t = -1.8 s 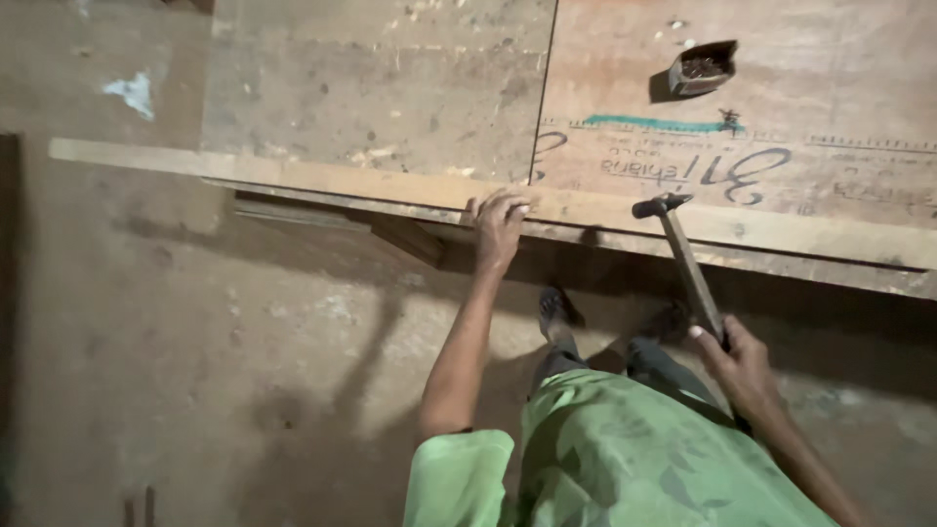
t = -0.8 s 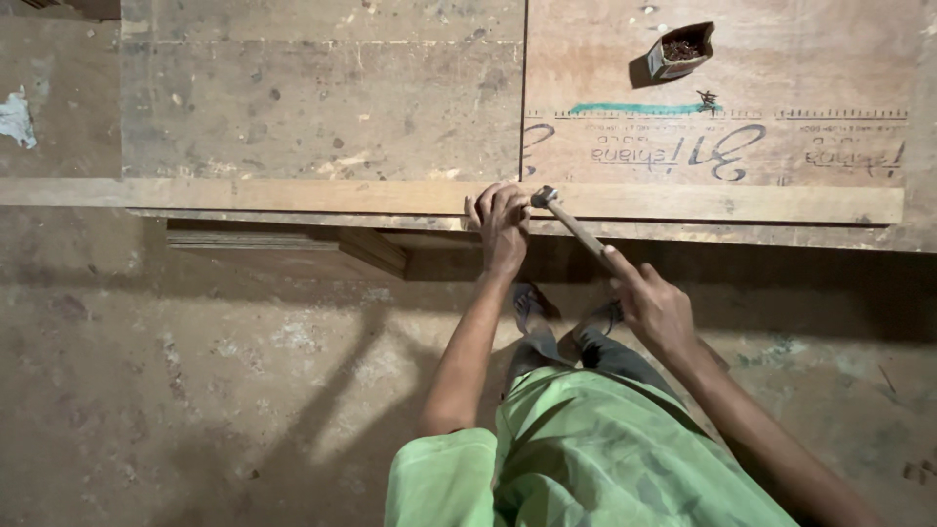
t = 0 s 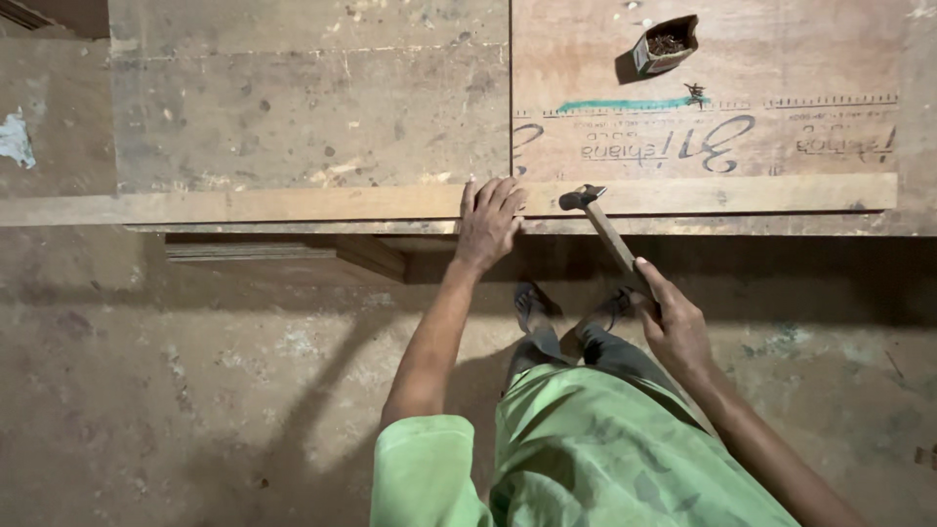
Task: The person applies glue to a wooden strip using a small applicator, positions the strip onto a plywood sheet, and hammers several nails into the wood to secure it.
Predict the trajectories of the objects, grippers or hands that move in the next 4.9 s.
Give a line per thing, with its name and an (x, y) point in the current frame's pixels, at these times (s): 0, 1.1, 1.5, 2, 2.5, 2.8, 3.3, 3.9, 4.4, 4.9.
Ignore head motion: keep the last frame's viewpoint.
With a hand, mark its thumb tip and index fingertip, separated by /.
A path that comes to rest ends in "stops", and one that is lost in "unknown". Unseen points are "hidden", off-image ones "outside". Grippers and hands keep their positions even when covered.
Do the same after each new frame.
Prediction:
wooden-handled hammer: (613, 243) (573, 234) (574, 230) (584, 242) (588, 246) (600, 245) (612, 252) (707, 229) (795, 205) (778, 211)
left hand: (516, 223)/(521, 191) (518, 222)/(521, 195) (520, 220)/(521, 188) (515, 218)/(514, 173) (516, 221)/(514, 179) (515, 231)/(513, 182) (519, 213)/(520, 179) (564, 213)/(568, 181) (682, 120)/(680, 109) (696, 115)/(698, 97)
right hand: (635, 301)/(641, 257) (613, 296)/(611, 261) (613, 293)/(610, 257) (612, 285)/(615, 257) (609, 286)/(603, 255) (626, 299)/(630, 255) (631, 277)/(627, 240) (715, 261)/(728, 230) (793, 242)/(815, 209) (779, 249)/(786, 240)

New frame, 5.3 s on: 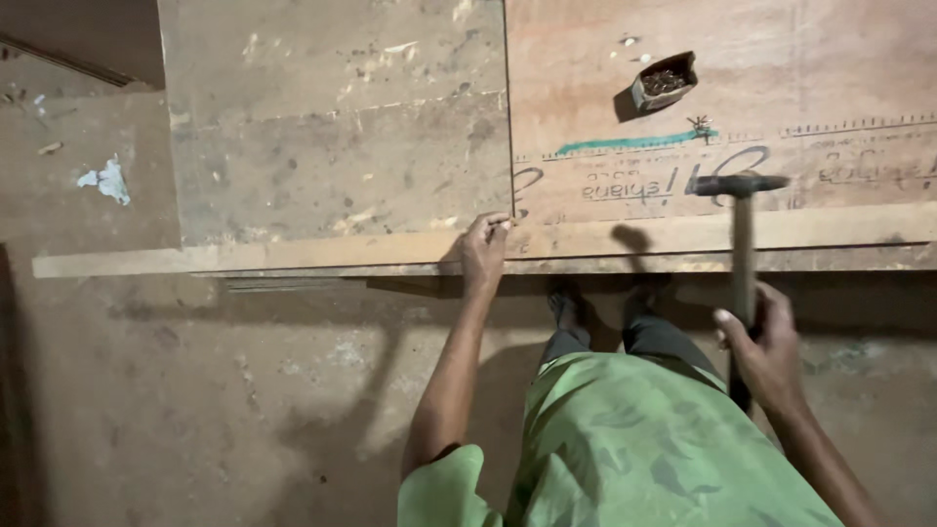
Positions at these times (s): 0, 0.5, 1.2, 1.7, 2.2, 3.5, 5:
wooden-handled hammer: (742, 256) (603, 275) (565, 278) (560, 282) (565, 263) (817, 383) outside
small metal nail: (511, 221) (517, 240) hidden hidden hidden hidden hidden
left hand: (516, 223)/(517, 215) (518, 240)/(517, 234) (499, 245)/(494, 226) (501, 245)/(495, 235) (498, 246)/(491, 231) (713, 142)/(724, 134) (902, 265)/(904, 250)
right hand: (724, 314)/(742, 292) (627, 331)/(635, 294) (600, 328)/(593, 294) (598, 327)/(587, 291) (607, 322)/(600, 291) (803, 435)/(841, 404) outside

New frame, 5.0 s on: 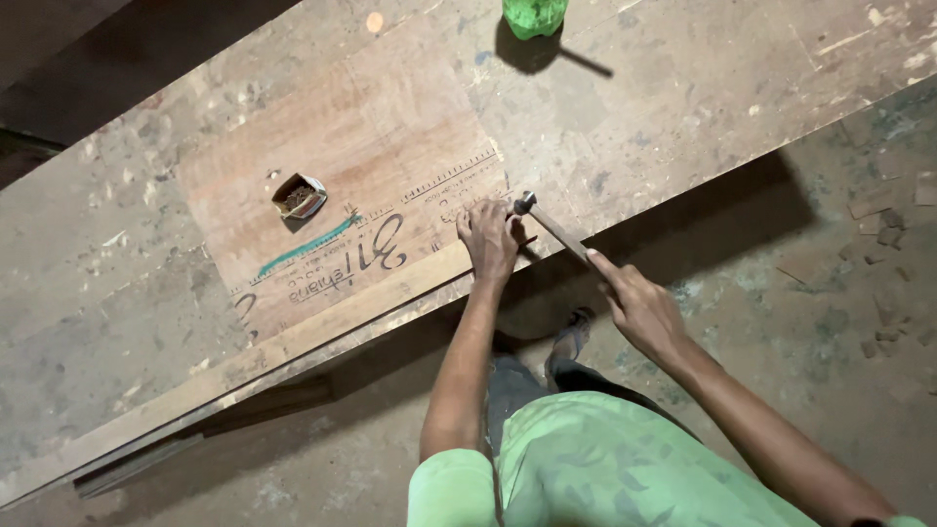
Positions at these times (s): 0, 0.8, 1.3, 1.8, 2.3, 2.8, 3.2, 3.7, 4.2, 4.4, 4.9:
wooden-handled hammer: (564, 239) (563, 233) (564, 239) (568, 235) (524, 229) (496, 250) (517, 301) (523, 327) (467, 329) (447, 328) (414, 319)
small metal nail: hidden hidden hidden hidden hidden hidden (342, 293) (364, 293) (385, 293) stops
left hand: (513, 219)/(509, 208) (500, 207)/(481, 181) (500, 208)/(483, 183) (494, 209)/(480, 183) (350, 226)/(351, 217) (341, 232)/(345, 223) (341, 295)/(343, 286) (380, 291)/(379, 286) stops
right hand: (606, 292)/(595, 250) (607, 284)/(595, 243) (612, 292)/(598, 254) (616, 296)/(597, 251) (557, 278)/(549, 239) (507, 289)/(514, 254) (529, 347)/(538, 307) (537, 374)/(543, 334) (498, 372)/(495, 333) (478, 370)/(472, 333) (461, 361)/(439, 325)

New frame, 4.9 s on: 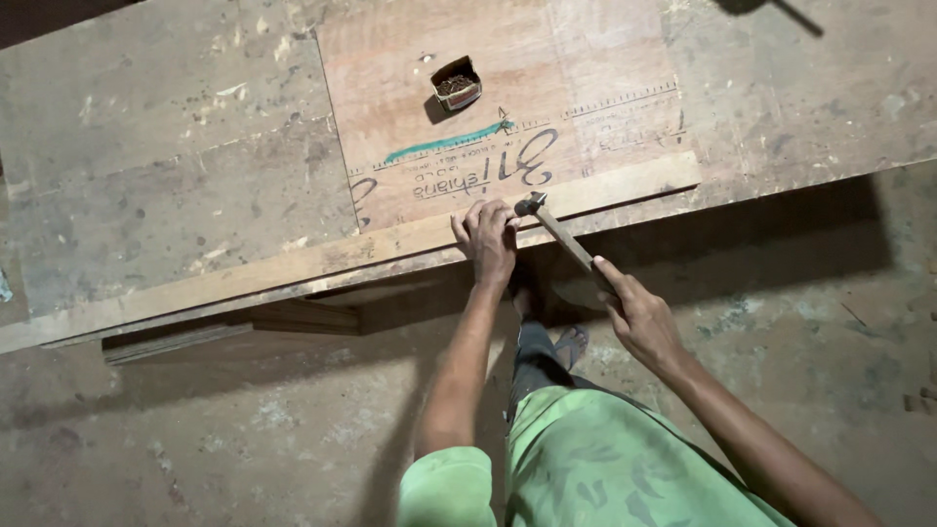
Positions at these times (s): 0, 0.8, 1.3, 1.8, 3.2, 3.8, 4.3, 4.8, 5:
wooden-handled hammer: (570, 244) (602, 260) (573, 243) (572, 237) (562, 248) (632, 222) (656, 244) (726, 308) (725, 307)
left hand: (514, 224)/(512, 215) (515, 238)/(503, 206) (505, 235)/(502, 203) (506, 235)/(504, 203) (506, 234)/(503, 203) (493, 148)/(492, 136) (506, 135)/(512, 130) (609, 202)/(610, 196) (621, 205)/(620, 200)
right hand: (605, 300)/(600, 256) (625, 315)/(626, 275) (609, 304)/(606, 260) (608, 299)/(609, 261) (606, 305)/(598, 268) (647, 282)/(654, 238) (660, 290)/(677, 261) (723, 355)/(745, 325) (724, 356)/(746, 325)

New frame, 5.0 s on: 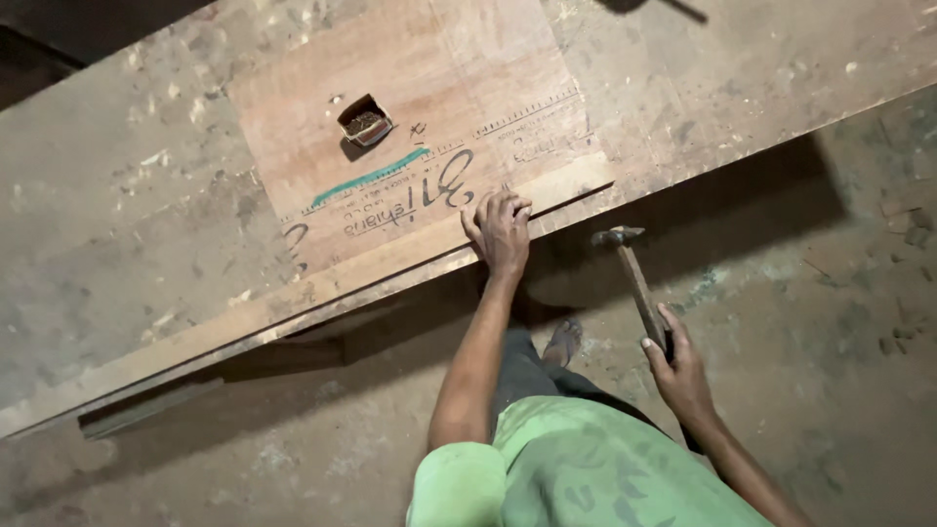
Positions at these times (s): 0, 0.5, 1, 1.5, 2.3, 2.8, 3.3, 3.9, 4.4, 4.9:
wooden-handled hammer: (641, 293) (601, 253) (620, 249) (579, 241) (579, 237) (595, 221) (577, 203) (535, 288) (500, 342) (427, 329)
small metal nail: hidden hidden hidden hidden hidden hidden hidden (379, 297) (361, 279) (363, 284)
left hand: (528, 211)/(527, 206) (528, 211)/(525, 206) (510, 208)/(496, 189) (509, 207)/(492, 187) (507, 206)/(491, 187) (461, 188)/(455, 178) (444, 133)/(434, 124) (382, 297)/(380, 292) (361, 284)/(356, 280) (365, 285)/(358, 280)
right hand: (647, 342)/(663, 308) (624, 304)/(628, 264) (628, 297)/(630, 258) (623, 298)/(617, 258) (621, 291)/(615, 256) (622, 283)/(620, 238) (592, 257)/(598, 220) (550, 334)/(556, 296) (512, 391)/(523, 354) (454, 382)/(452, 340)

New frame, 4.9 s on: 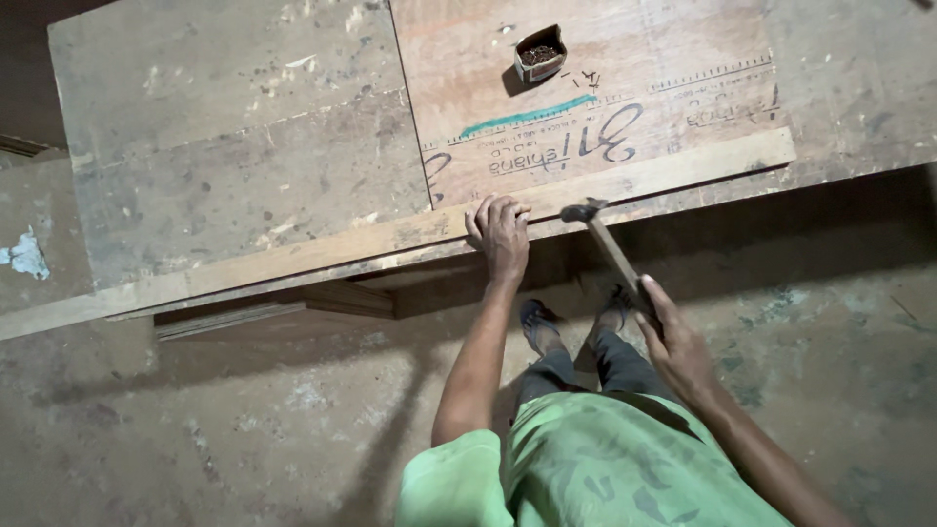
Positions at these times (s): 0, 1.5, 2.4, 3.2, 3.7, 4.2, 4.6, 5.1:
wooden-handled hammer: (618, 262) (641, 264) (580, 247) (779, 157) (868, 210) (902, 236) (844, 194) (845, 190)
small metal nail: hidden hidden hidden hidden (681, 148) (749, 161) (742, 169) hidden
left hand: (528, 214)/(524, 208) (507, 216)/(492, 193) (508, 217)/(492, 195) (571, 97)/(566, 88) (680, 144)/(685, 139) (750, 163)/(748, 157) (732, 173)/(735, 164) (714, 165)/(707, 140)
right hand: (638, 320)/(648, 277) (617, 295)/(614, 260) (621, 300)/(610, 259) (794, 204)/(811, 170) (858, 249)/(885, 221) (888, 288)/(915, 253) (857, 256)/(876, 213) (866, 254)/(883, 209)

